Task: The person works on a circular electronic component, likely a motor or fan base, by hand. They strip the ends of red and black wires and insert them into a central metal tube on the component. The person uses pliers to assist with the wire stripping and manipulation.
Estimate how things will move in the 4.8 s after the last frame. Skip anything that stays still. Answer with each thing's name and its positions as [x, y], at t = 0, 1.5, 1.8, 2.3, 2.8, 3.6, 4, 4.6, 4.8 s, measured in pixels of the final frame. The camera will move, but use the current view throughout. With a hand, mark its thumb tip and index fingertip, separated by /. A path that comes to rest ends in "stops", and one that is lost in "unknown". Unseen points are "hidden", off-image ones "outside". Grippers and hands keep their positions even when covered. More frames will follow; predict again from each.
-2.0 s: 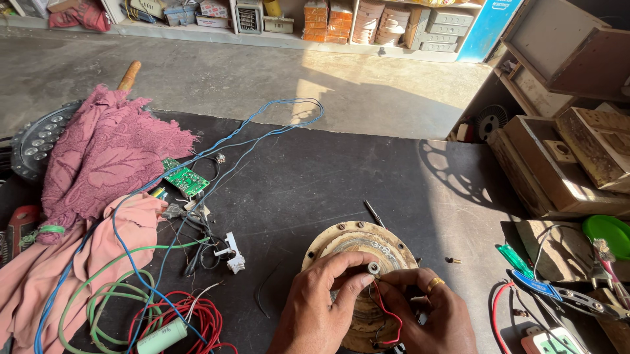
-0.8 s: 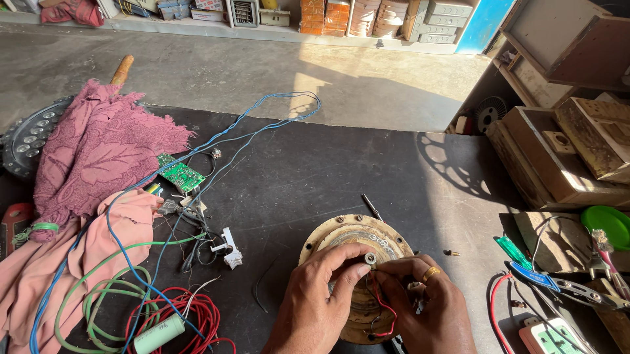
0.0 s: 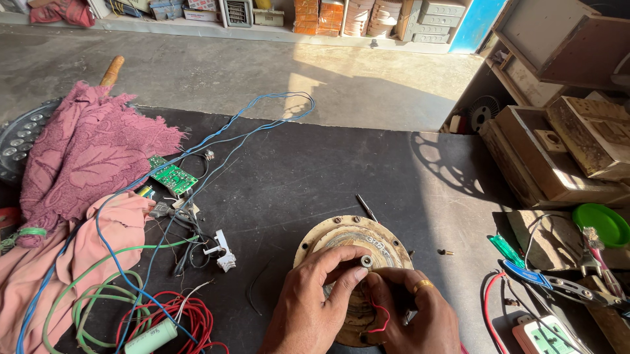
red and black motor lead wires: [380, 311] [377, 310] [378, 308] [373, 308] [369, 308] [362, 311] [364, 312] stops
left hand: [359, 268]/[363, 251] [365, 277]/[369, 264] [368, 278]/[368, 265] [371, 278]/[366, 263] [366, 272]/[367, 256] [356, 271]/[361, 248] stops
right hand: [371, 284]/[381, 275] [384, 279]/[381, 281] [389, 276]/[386, 279] [388, 287]/[392, 278] [376, 282]/[379, 282] [373, 299]/[371, 277] [379, 298]/[376, 290] [381, 295]/[378, 276] [382, 300]/[375, 281]

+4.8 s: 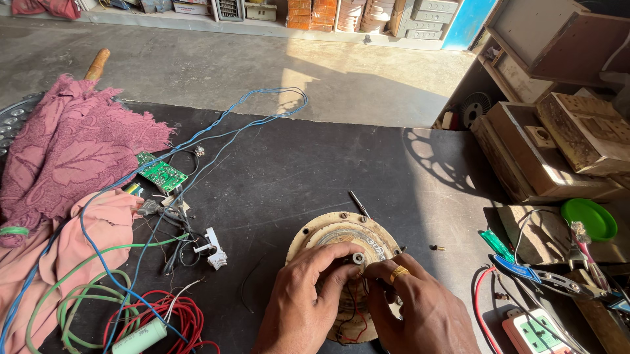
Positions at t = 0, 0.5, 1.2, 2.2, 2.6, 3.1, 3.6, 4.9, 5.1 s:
red and black motor lead wires: [357, 309] [362, 309] [362, 314] [375, 298] stops
thin twisted binding wire: hidden hidden hidden [417, 239] [397, 247] [386, 251] [388, 255] hidden hidden
left hand: [346, 267]/[355, 246] [355, 268]/[358, 251] [358, 278]/[361, 261] [374, 271]/[363, 234] [361, 267]/[357, 241] [366, 267]/[361, 246] [350, 256]/[352, 249] [249, 261]/[238, 242] [254, 260]/[237, 244]
right hand: [373, 296]/[367, 277] [369, 298]/[360, 278] [366, 287]/[363, 278] [483, 229]/[482, 215] [442, 238]/[443, 227] [422, 246]/[421, 238] [443, 233]/[441, 227] [409, 326]/[389, 315] [399, 314]/[387, 306]

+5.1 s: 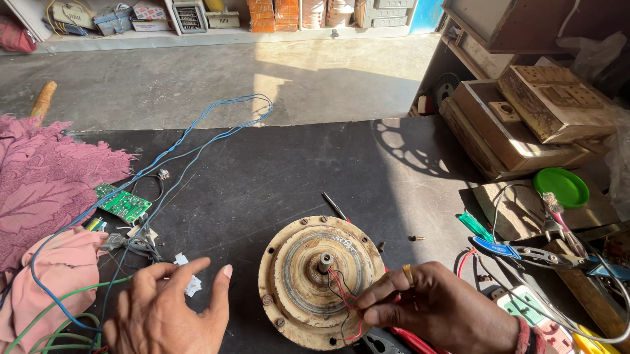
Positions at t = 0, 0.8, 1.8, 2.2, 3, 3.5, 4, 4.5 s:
red and black motor lead wires: [349, 307] [346, 277] [300, 316] [296, 319] hidden hidden hidden hidden
left hand: [224, 286]/[204, 271] [335, 304]/[332, 297] [325, 296]/[320, 263] [321, 295]/[323, 261] [325, 294]/[328, 275] [330, 300]/[334, 284] stops
right hand: [374, 322]/[361, 315] [383, 250]/[370, 236] [342, 291]/[341, 289] [338, 296]/[336, 292] [343, 295]/[344, 283] [358, 277]/[363, 265] [352, 283]/[362, 268] [359, 287]/[362, 259]

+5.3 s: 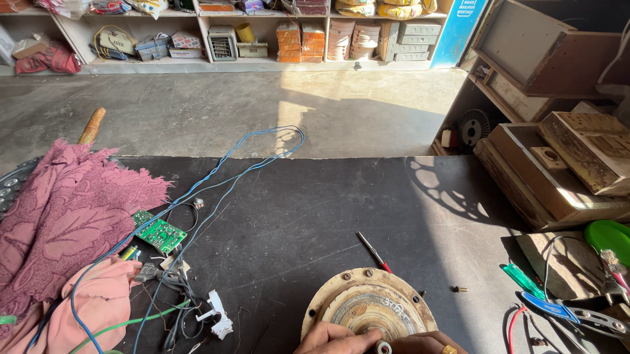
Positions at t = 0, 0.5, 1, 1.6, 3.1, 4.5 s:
thin twisted binding wire: hidden hidden [411, 321] [424, 317] hidden [421, 319]
left hand: outside/[375, 344] outside/[379, 335] [377, 349]/[375, 325] [375, 344]/[375, 324] outside/[221, 353] [382, 336]/[378, 302]
right hand: [393, 350]/[395, 328] outside/[390, 334] [424, 325]/[419, 313] [450, 319]/[441, 310] [459, 313]/[462, 308] [446, 341]/[441, 325]

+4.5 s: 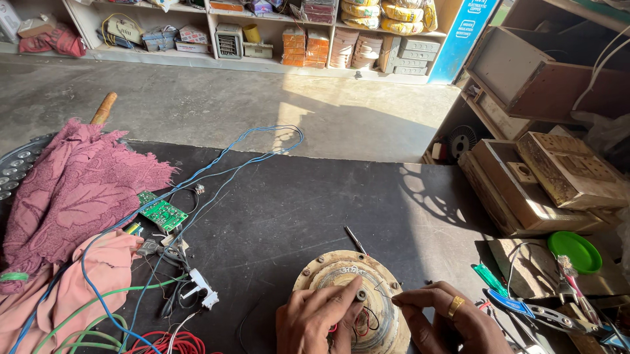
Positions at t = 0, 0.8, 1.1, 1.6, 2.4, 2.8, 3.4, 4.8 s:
red and black motor lead wires: [365, 321] [379, 312] [379, 314] [378, 312] [379, 311] [378, 310] [373, 308] [365, 303]
thin twisted binding wire: [390, 299] [383, 303] [378, 305] [377, 308] [374, 304] [372, 311] [372, 307] [433, 306]
left hand: [355, 308]/[354, 281] [361, 314]/[359, 296] [360, 316]/[362, 292] [360, 316]/[361, 294] [360, 312]/[359, 295] [363, 310]/[361, 297] [360, 309]/[356, 295] [361, 308]/[355, 286]
right hand: [409, 318]/[407, 305] [421, 306]/[412, 313] [414, 304]/[405, 317] [416, 290]/[397, 315] [402, 321]/[393, 307] [408, 342]/[388, 312] [405, 314]/[397, 307] [429, 315]/[432, 302]

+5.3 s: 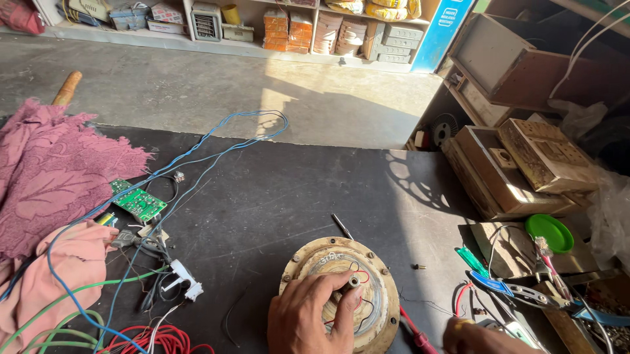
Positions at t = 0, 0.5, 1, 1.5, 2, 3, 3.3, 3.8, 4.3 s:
red-handled screwdriver: [418, 337] [395, 309] [391, 308] [378, 312] [401, 302] [412, 296] stops
left hand: [356, 292]/[348, 271] [357, 291]/[347, 272] [354, 290]/[345, 274] [356, 291]/[350, 265] [314, 261]/[315, 257] [317, 278]/[303, 262] [353, 294]/[352, 272] [350, 301]/[354, 293] [353, 311]/[357, 294]
right hand: [444, 347]/[445, 347] [401, 327]/[388, 299] [386, 323]/[381, 302] [373, 324]/[376, 306] [418, 291]/[419, 282] [380, 281]/[373, 275] [369, 288]/[366, 267] [361, 293]/[360, 285] [359, 292]/[358, 290]

